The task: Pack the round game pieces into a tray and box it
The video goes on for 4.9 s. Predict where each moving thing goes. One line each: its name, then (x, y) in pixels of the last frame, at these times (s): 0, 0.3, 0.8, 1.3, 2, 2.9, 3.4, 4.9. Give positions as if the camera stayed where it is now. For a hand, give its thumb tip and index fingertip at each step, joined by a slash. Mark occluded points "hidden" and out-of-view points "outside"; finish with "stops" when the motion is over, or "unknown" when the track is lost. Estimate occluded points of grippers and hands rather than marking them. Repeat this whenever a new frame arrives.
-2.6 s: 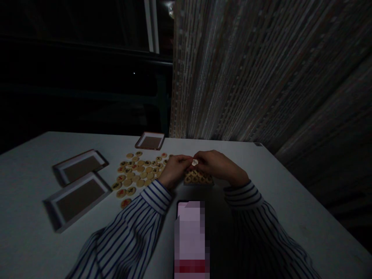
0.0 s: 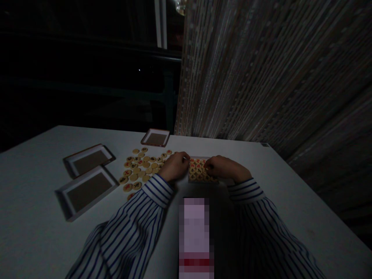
left hand: (188, 161)/(190, 160) (189, 160)/(190, 160) (188, 160)/(189, 160) (186, 159)/(188, 158) (182, 154)/(182, 154) (144, 153)/(145, 152) (164, 179)/(167, 172) (174, 186)/(178, 178)
right hand: (211, 171)/(207, 172) (211, 171)/(207, 172) (211, 171)/(207, 172) (211, 169)/(207, 169) (209, 163)/(207, 164) (204, 157)/(199, 154) (193, 167)/(190, 168) (189, 181)/(188, 180)

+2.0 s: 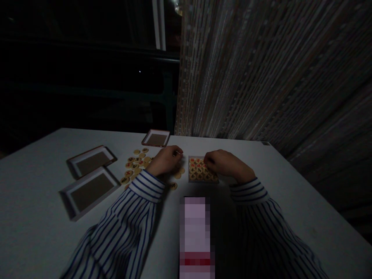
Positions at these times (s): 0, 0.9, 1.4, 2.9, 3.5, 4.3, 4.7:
round wooden game piece: (174, 186) (174, 186) (174, 186) (174, 183) (175, 181) (192, 167) (206, 159)
left hand: (182, 154)/(182, 154) (144, 153)/(145, 153) (164, 178)/(167, 172) (175, 186)/(178, 178) (177, 183)/(178, 176) (201, 170)/(194, 163) (204, 155)/(204, 152)
right hand: (209, 163)/(207, 163) (204, 156)/(199, 153) (192, 167)/(190, 167) (189, 180)/(188, 179) (192, 175)/(193, 176) (206, 164)/(201, 159) (216, 158)/(211, 152)

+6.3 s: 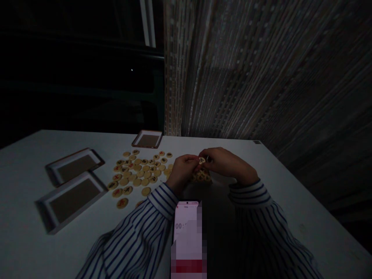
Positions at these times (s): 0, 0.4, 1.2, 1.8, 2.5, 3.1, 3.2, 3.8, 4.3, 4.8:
round wooden game piece: (202, 160) (202, 161) (206, 166) stops
left hand: (201, 160)/(200, 159) (198, 159)/(198, 157) (186, 162)/(189, 162) stops
right hand: (204, 165)/(200, 160) (204, 165)/(203, 162) (208, 171)/(206, 168) (208, 171)/(207, 171) (209, 169)/(206, 170) stops

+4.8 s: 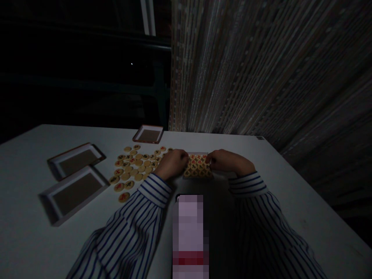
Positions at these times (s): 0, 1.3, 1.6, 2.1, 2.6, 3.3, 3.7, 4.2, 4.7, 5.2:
left hand: (188, 158)/(189, 159) (189, 158)/(189, 159) (186, 152)/(187, 151) (175, 141)/(177, 141) (135, 151)/(137, 151) (124, 175)/(129, 174) (129, 184)/(131, 180) (132, 186)/(131, 185) (133, 186)/(131, 184) (133, 185)/(132, 182)
right hand: (213, 166)/(206, 164) (212, 168)/(206, 164) (216, 150)/(214, 151) (212, 143)/(208, 144) (199, 143)/(202, 149) (173, 161)/(172, 162) (148, 175)/(149, 174) (147, 181)/(146, 180) stops

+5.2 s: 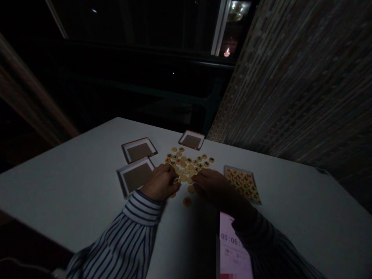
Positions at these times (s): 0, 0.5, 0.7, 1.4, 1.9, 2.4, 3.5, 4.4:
round wooden game piece: (176, 181) (181, 173) (183, 173) (191, 175) (193, 175) (207, 168) (252, 160) (253, 165)
left hand: (180, 184)/(178, 181) (183, 176)/(184, 170) (185, 177)/(185, 169) (196, 179)/(193, 171) (200, 181)/(196, 171) (216, 174)/(208, 164) (261, 166)/(254, 158) (254, 160)/(251, 161)
right hand: (196, 185)/(194, 183) (198, 183)/(195, 179) (200, 180)/(198, 178) (217, 170)/(212, 163) (239, 164)/(233, 156) (257, 163)/(249, 154) (272, 161)/(261, 154) (261, 166)/(252, 162)

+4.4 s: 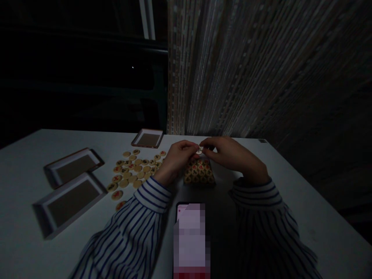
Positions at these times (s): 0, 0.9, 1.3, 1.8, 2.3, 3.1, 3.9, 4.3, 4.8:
round wooden game piece: (199, 150) (201, 152) (204, 152) (208, 158) (207, 162) stops
left hand: (199, 146)/(198, 147) (198, 150)/(198, 149) (193, 151)/(195, 148) (186, 156)/(188, 151) (186, 157)/(188, 154) stops
right hand: (205, 150)/(199, 148) (201, 156)/(199, 152) (206, 155)/(203, 153) (209, 162)/(209, 160) (209, 165)/(207, 164) stops

